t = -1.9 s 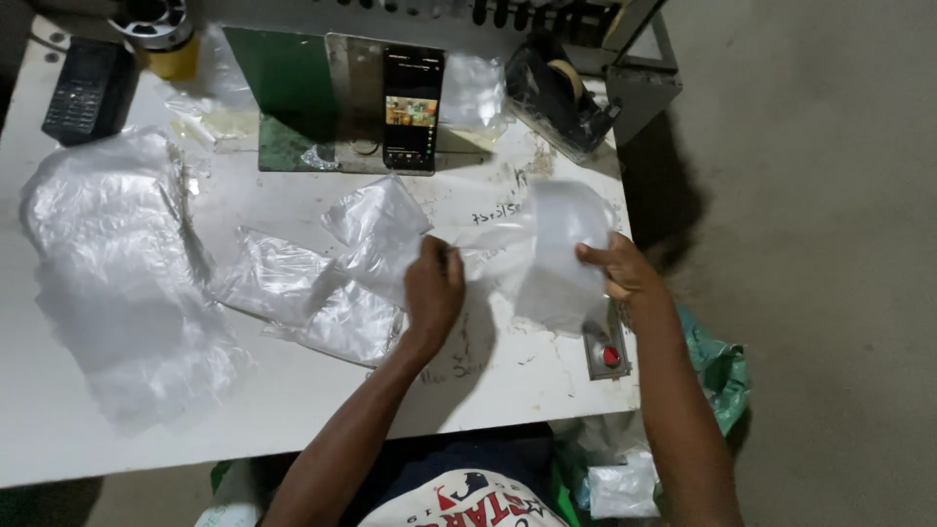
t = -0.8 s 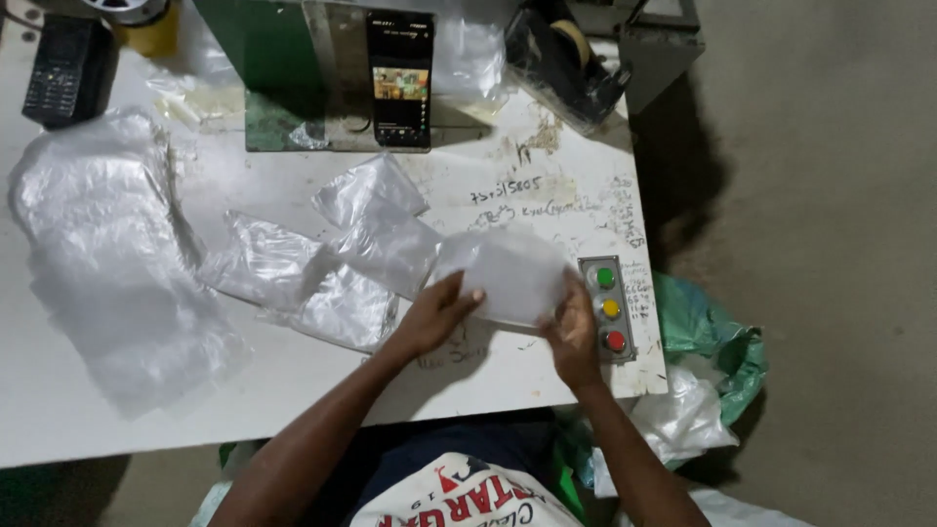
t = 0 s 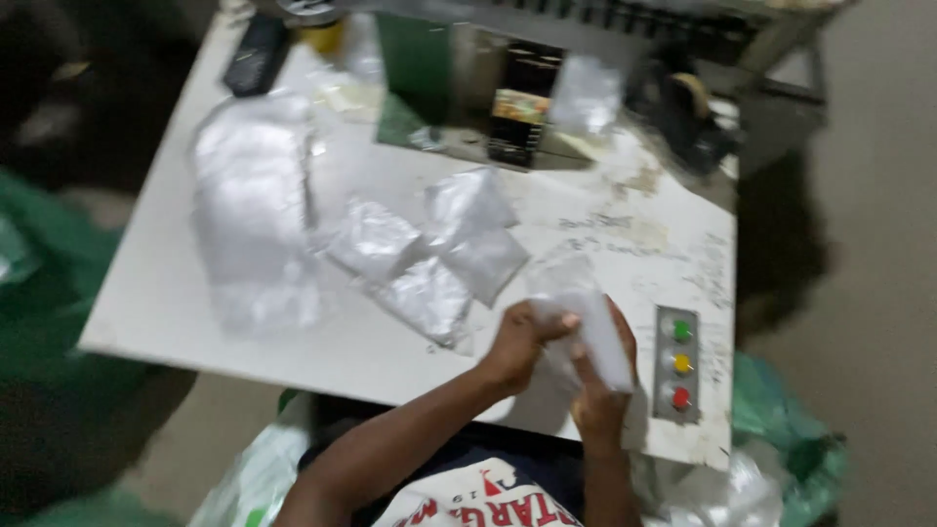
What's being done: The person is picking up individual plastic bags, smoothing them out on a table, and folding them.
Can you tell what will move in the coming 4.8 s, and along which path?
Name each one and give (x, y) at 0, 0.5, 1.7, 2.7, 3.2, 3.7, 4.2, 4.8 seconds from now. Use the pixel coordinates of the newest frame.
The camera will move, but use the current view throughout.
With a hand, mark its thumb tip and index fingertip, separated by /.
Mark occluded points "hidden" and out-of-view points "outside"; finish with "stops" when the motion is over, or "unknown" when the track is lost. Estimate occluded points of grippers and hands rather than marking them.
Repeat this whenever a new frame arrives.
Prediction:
bundle of clear plastic bags: (583, 319) (575, 326) (683, 355) (633, 303) (604, 291) (569, 320) (552, 304) (529, 357)
single clear plastic bag: hidden (287, 285) (567, 319) (625, 278) (604, 291) (569, 320) (552, 304) (532, 352)
left hand: (576, 321)/(569, 323) (275, 298)/(258, 295) (547, 291)/(546, 288) (607, 313)/(612, 307) (606, 363)/(611, 358) (556, 341)/(568, 306) (575, 341)/(584, 315) (494, 328)/(497, 318)
right hand: (571, 349)/(602, 322) (581, 338)/(600, 315) (673, 370)/(687, 355) (634, 331)/(651, 316) (621, 338)/(596, 335) (601, 289)/(612, 254) (617, 266)/(617, 236) (564, 361)/(579, 334)

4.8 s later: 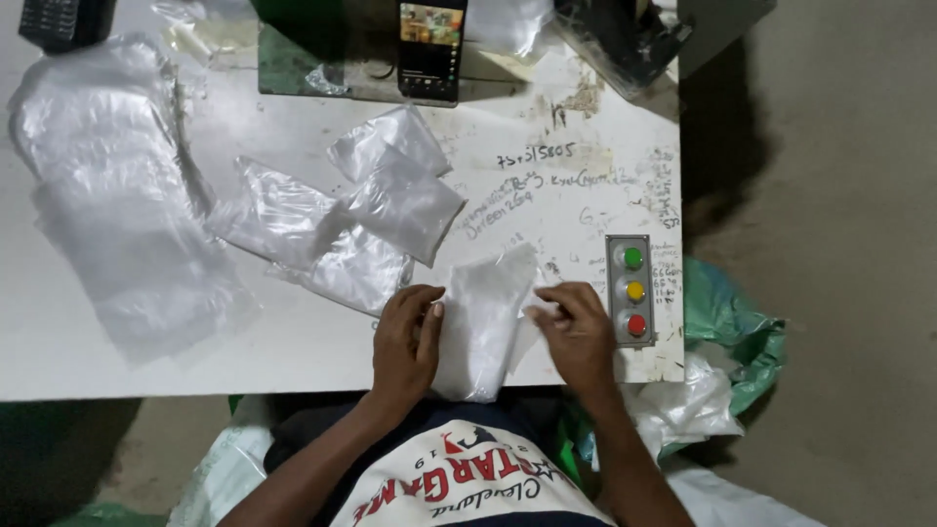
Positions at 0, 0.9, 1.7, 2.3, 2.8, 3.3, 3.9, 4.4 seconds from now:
bundle of clear plastic bags: (480, 325) (473, 360) (447, 284) (450, 278) (453, 265) (509, 273) (360, 250) (360, 250)
single clear plastic bag: (483, 319) (473, 360) (446, 285) (450, 280) (452, 266) (509, 273) (368, 253) (368, 253)
left hand: (438, 301)/(441, 288) (464, 328)/(466, 316) (442, 293)/(441, 280) (448, 292)/(444, 282) (457, 288)/(452, 276) (506, 280)/(503, 286) (178, 48)/(199, 88) (269, 0)/outside
right hand: (520, 317)/(532, 287) (497, 323)/(492, 310) outside/(694, 12) (637, 25)/(641, 29) (696, 87)/(693, 102) (515, 270)/(522, 287) (540, 58)/(543, 71) outside

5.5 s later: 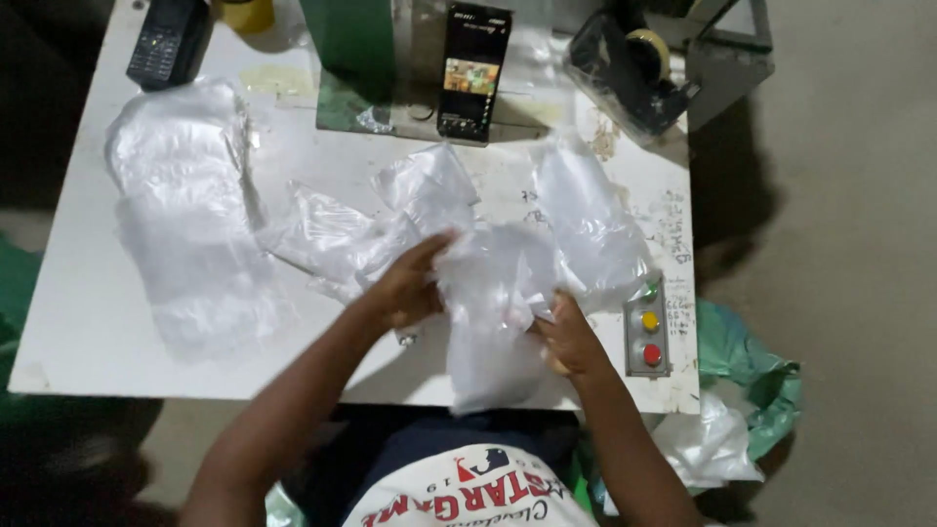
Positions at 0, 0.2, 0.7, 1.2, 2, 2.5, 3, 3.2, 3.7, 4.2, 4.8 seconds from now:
bundle of clear plastic bags: (495, 310) (515, 320) (518, 288) (514, 319) (547, 318) (544, 320) (698, 330) (575, 352) (614, 348) (550, 335) (537, 279)
single clear plastic bag: hidden hidden hidden hidden hidden (233, 305) (522, 315) (526, 322) (507, 304) (536, 306) (530, 271)
left hand: (452, 257)/(458, 279) (484, 282)/(480, 296) (496, 338)/(507, 337) (507, 302)/(482, 273) (452, 315)/(439, 276) (216, 320)/(213, 324) (498, 283)/(508, 301) (485, 288)/(515, 308) (495, 316)/(490, 312) (513, 316)/(527, 301) (561, 332)/(562, 327)
right hand: (512, 321)/(514, 287) (568, 280)/(550, 278) (537, 349)/(532, 319) (503, 370)/(515, 309) (554, 355)/(578, 331) (534, 351)/(548, 306) (666, 358)/(707, 337) (586, 381)/(588, 340) (574, 371)/(571, 331) (560, 339)/(552, 327) (558, 313)/(556, 307)

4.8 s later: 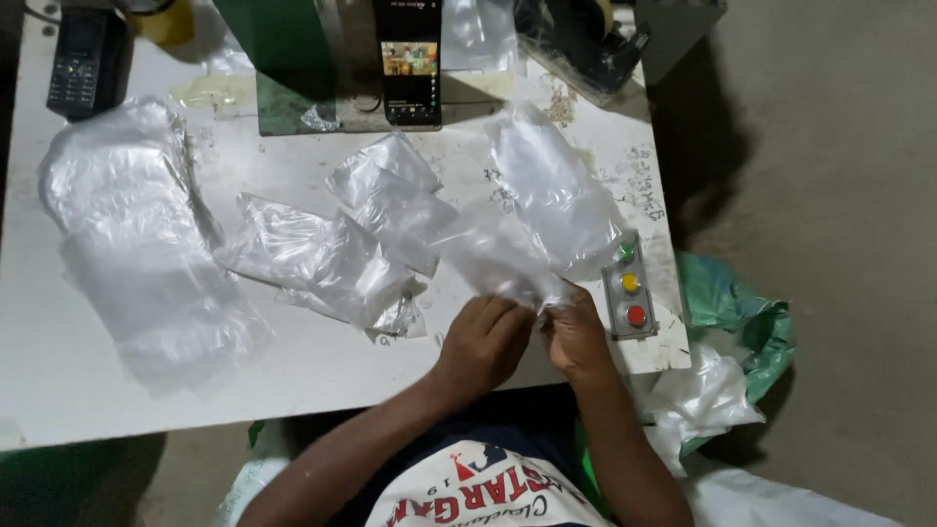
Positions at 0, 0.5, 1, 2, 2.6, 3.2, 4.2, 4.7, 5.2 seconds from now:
bundle of clear plastic bags: (505, 263) (461, 303) (496, 300) (487, 348) (491, 378) (458, 284) (465, 283) (397, 301) (281, 251)
single clear plastic bag: (498, 256) (461, 303) (496, 300) (487, 348) (491, 378) (458, 284) (465, 283) (398, 301) (282, 250)
left hand: (533, 315)/(533, 309) (496, 352)/(500, 337) (472, 314)/(476, 270) (466, 317)/(459, 304) (485, 350)/(475, 345) (451, 299)/(451, 281) (493, 299)/(495, 289) (367, 277)/(383, 268) (363, 292)/(318, 265)
right hand: (534, 294)/(531, 289) (505, 308)/(496, 329) (446, 270)/(457, 210) (528, 339)/(538, 309) (500, 344)/(505, 340) (674, 40)/(662, 46) (516, 248)/(522, 253) (485, 279)/(488, 285) (532, 209)/(561, 183)

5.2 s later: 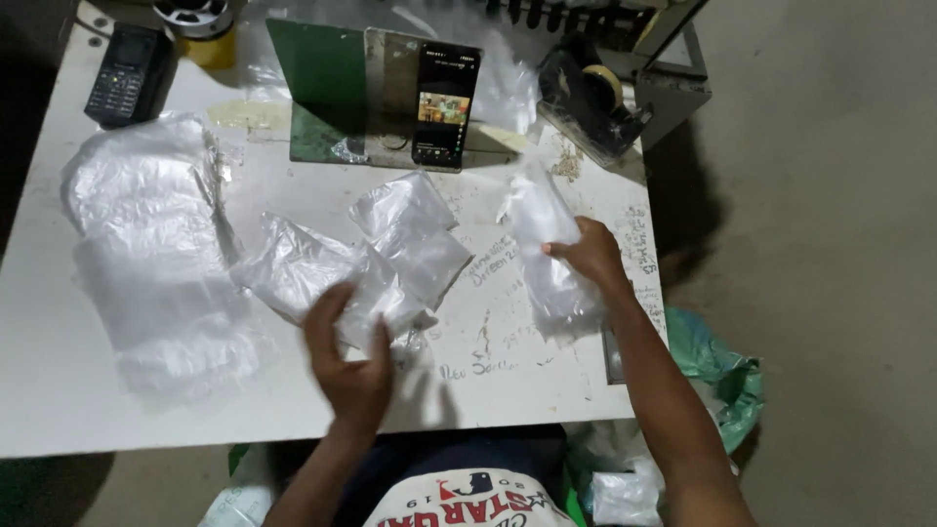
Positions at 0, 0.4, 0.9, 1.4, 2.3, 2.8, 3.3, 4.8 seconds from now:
bundle of clear plastic bags: (550, 249) (519, 344) (517, 308) (514, 313) (532, 318) (583, 317) (552, 346) (526, 288)
single clear plastic bag: hidden hidden hidden hidden (219, 361) (435, 324) (512, 324) (517, 278)
left hand: (386, 316)/(348, 287) (547, 331)/(508, 334) (493, 344)/(502, 351) (492, 284)/(465, 264) (205, 341)/(184, 347) (403, 318)/(416, 307) (487, 310)/(492, 315) (547, 321)/(548, 315)
right hand: (540, 253)/(566, 232) (528, 319)/(527, 324) (547, 356)/(536, 328) (515, 338)/(508, 310) (535, 334)/(559, 307) (575, 330)/(604, 331) (566, 374)/(551, 344) (543, 326)/(552, 321)

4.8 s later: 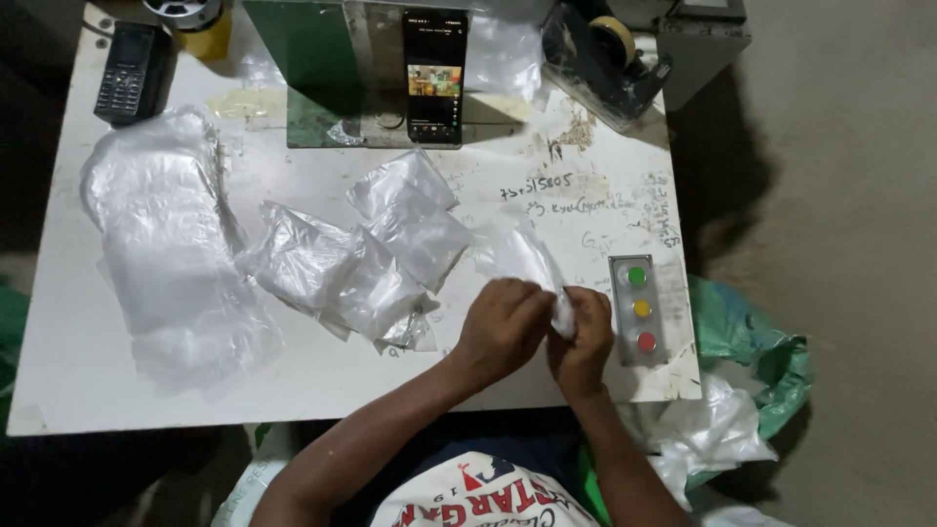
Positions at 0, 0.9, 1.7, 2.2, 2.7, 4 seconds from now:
bundle of clear plastic bags: (530, 271) (571, 297) (529, 316) (529, 318) (506, 311) (487, 382)
single clear plastic bag: (520, 261) (571, 297) (529, 316) (529, 318) (506, 311) (487, 382)
left hand: (550, 305)/(550, 299) (579, 373)/(579, 367) (527, 325)/(522, 281) (504, 335)/(507, 289) (531, 347)/(539, 312) (492, 353)/(482, 349)
right hand: (550, 309)/(560, 304) (600, 327)/(583, 328) (598, 289)/(602, 278) (468, 299)/(499, 241) (560, 249)/(547, 227) (502, 350)/(513, 350)

